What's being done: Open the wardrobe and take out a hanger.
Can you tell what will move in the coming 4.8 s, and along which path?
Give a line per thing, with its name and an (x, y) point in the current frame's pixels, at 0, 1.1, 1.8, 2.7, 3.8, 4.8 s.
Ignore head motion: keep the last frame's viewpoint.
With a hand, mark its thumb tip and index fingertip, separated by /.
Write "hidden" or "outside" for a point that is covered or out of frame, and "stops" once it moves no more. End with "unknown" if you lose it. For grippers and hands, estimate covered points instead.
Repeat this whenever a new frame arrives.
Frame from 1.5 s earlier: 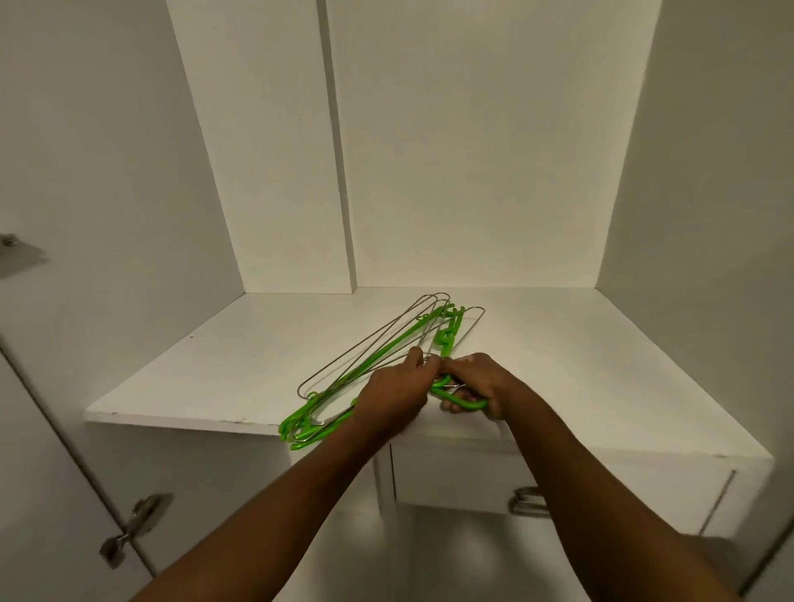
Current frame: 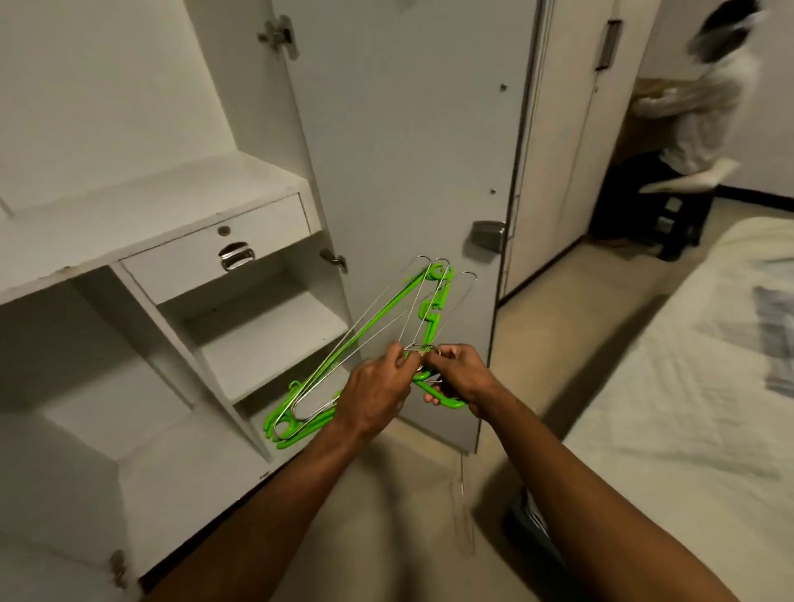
bunch of green and wire hangers: (378, 348) outside outside outside outside outside
silver wire hanger: (465, 509) (465, 509) hidden hidden hidden outside
left hand: (396, 386)/(409, 363) outside outside outside outside outside
right hand: (418, 358)/(419, 369) outside outside outside outside outside

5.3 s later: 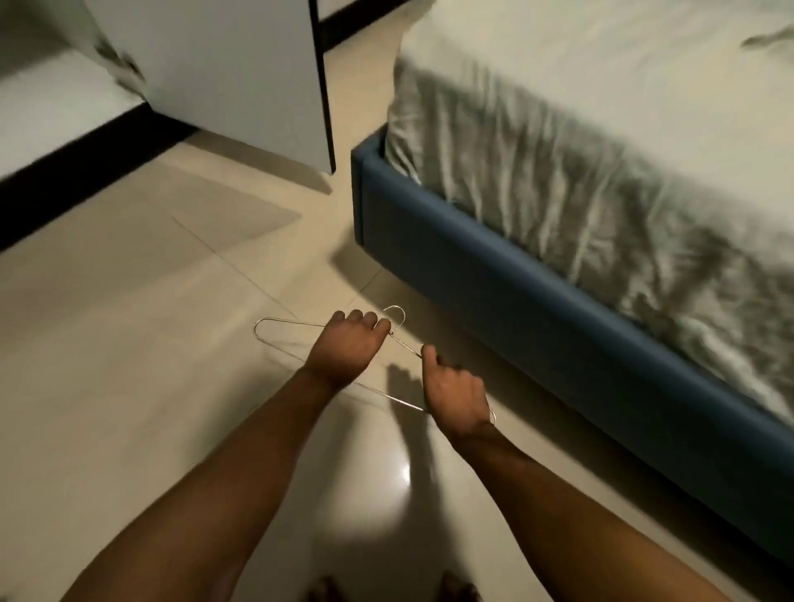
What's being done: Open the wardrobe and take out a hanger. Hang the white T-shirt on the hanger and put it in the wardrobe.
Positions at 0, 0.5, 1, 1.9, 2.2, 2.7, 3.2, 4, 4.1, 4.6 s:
silver wire hanger: (376, 362) (598, 78) outside outside outside outside outside outside outside outside
left hand: (356, 349)/(367, 339) outside outside unknown
right hand: (439, 375)/(430, 353) outside outside unknown

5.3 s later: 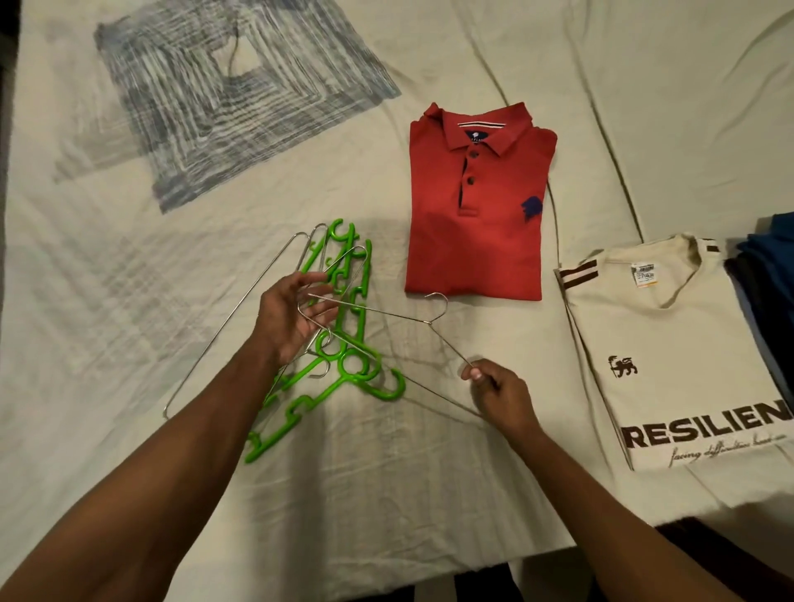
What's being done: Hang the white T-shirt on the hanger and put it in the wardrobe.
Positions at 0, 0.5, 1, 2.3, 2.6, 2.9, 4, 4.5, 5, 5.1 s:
silver wire hanger: (407, 348) (388, 351) (376, 371) (508, 291) (486, 263) (504, 257) (606, 254) (645, 260) (660, 306) (652, 310)
white printed T-shirt: (670, 354) (670, 354) (670, 354) (670, 354) (670, 354) (670, 354) (692, 356) (679, 359) stops
left hand: (310, 279)/(329, 281) (294, 313)/(290, 297) (298, 364)/(295, 355) (470, 276)/(464, 294) (451, 262)/(451, 280) (486, 244)/(479, 247) (577, 236)/(592, 246) (616, 256)/(626, 268) (640, 326)/(639, 322) (639, 324)/(628, 317)
right hand: (473, 370)/(462, 379) (451, 375)/(436, 374) (436, 392)/(423, 390) (658, 296)/(667, 283) (575, 308)/(610, 289) (567, 279)/(592, 261) (654, 302)/(658, 283) (614, 297)/(616, 274) (691, 311)/(661, 312) (654, 320)/(659, 318)

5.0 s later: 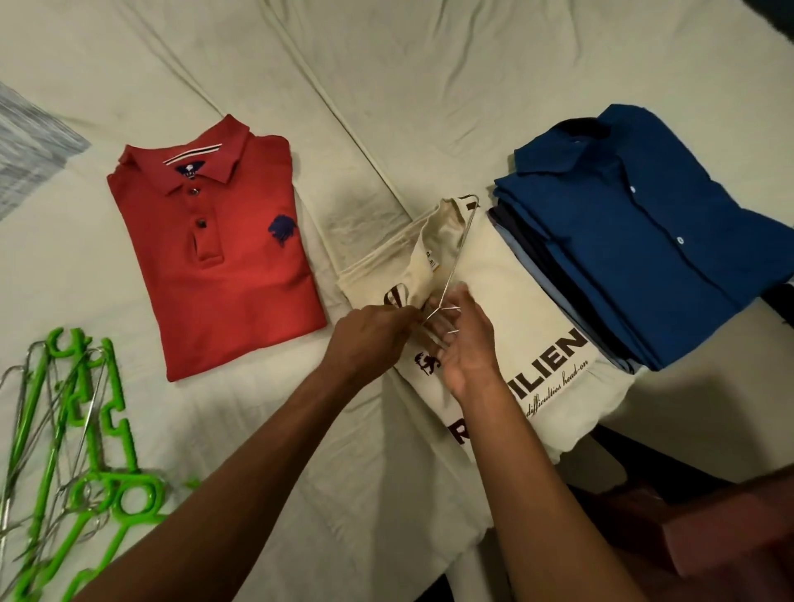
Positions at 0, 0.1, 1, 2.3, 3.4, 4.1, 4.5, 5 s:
silver wire hanger: (428, 292) (425, 298) (430, 296) (436, 295) (439, 311) (454, 347) (493, 392) (529, 441)
white printed T-shirt: (496, 323) (493, 325) (470, 322) (473, 326) (462, 322) (452, 327) (460, 330) (445, 324)
left hand: (415, 322)/(422, 313) (412, 321)/(410, 312) (361, 276)/(356, 278) (474, 221)/(479, 210) (468, 221)/(450, 213) (407, 248)/(398, 237) (418, 246)/(387, 233) (402, 245)/(361, 239)
right hand: (454, 286)/(436, 294) (429, 307)/(437, 301) (453, 305)/(453, 298) (451, 302)/(453, 298) (457, 328)/(454, 320) (477, 358)/(478, 354) (517, 403)/(518, 397) (552, 442)/(554, 441)

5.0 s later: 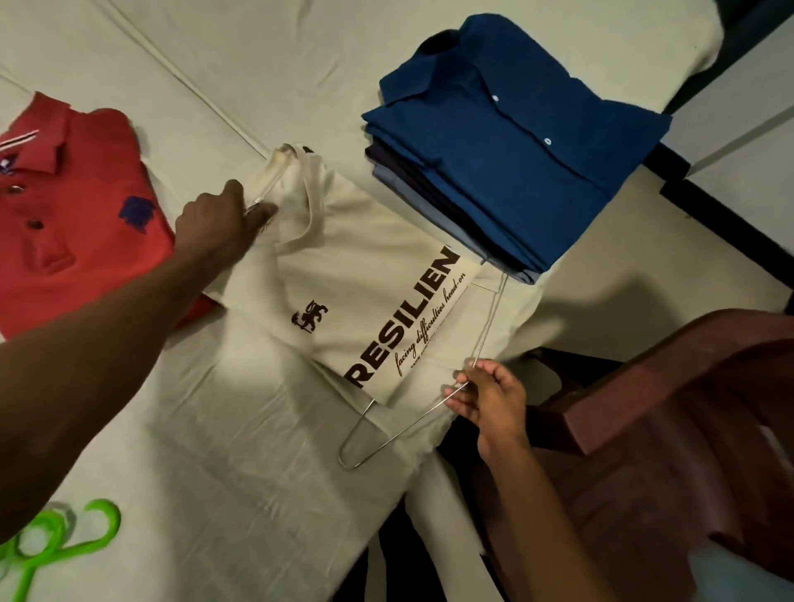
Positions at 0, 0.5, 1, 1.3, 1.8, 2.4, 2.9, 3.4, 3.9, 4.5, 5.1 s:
silver wire hanger: (444, 370) (441, 365) (451, 373) (441, 387) (501, 317) hidden hidden hidden hidden hidden hidden
white printed T-shirt: (354, 279) (354, 277) (346, 278) (344, 279) (356, 268) outside hidden hidden hidden hidden hidden
left hand: (273, 202)/(231, 206) (263, 203)/(227, 207) (246, 229)/(215, 225) (303, 287)/(294, 253) (318, 269)/(315, 231) unknown
right hand: (465, 366)/(466, 364) (463, 376)/(470, 363) (489, 373)/(495, 366) (483, 383)/(480, 377) (538, 264)/(524, 252) unknown

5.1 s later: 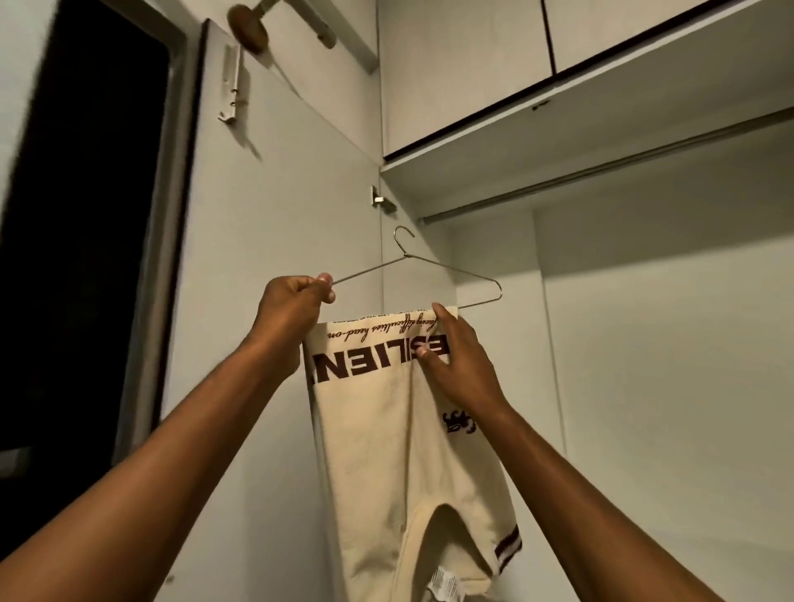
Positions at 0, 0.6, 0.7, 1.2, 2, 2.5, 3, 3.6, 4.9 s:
silver wire hanger: (407, 283) (467, 268) (464, 266) (454, 239) (445, 235) (451, 249) (451, 249) hidden hidden
white printed T-shirt: (407, 453) (481, 363) (475, 356) (462, 320) (445, 308) (466, 310) (466, 310) hidden hidden
left hand: (325, 267)/(335, 293) (425, 262)/(431, 270) (424, 260)/(432, 266) (427, 232)/(429, 237) (416, 227)/(410, 226) (436, 297)/(426, 276) (386, 355)/(370, 329) outside unknown
right hand: (419, 342)/(438, 299) (486, 325)/(489, 299) (489, 322)/(488, 298) (484, 288)/(480, 272) (470, 291)/(465, 277) (463, 330)/(464, 309) (393, 359)/(388, 336) outside unknown

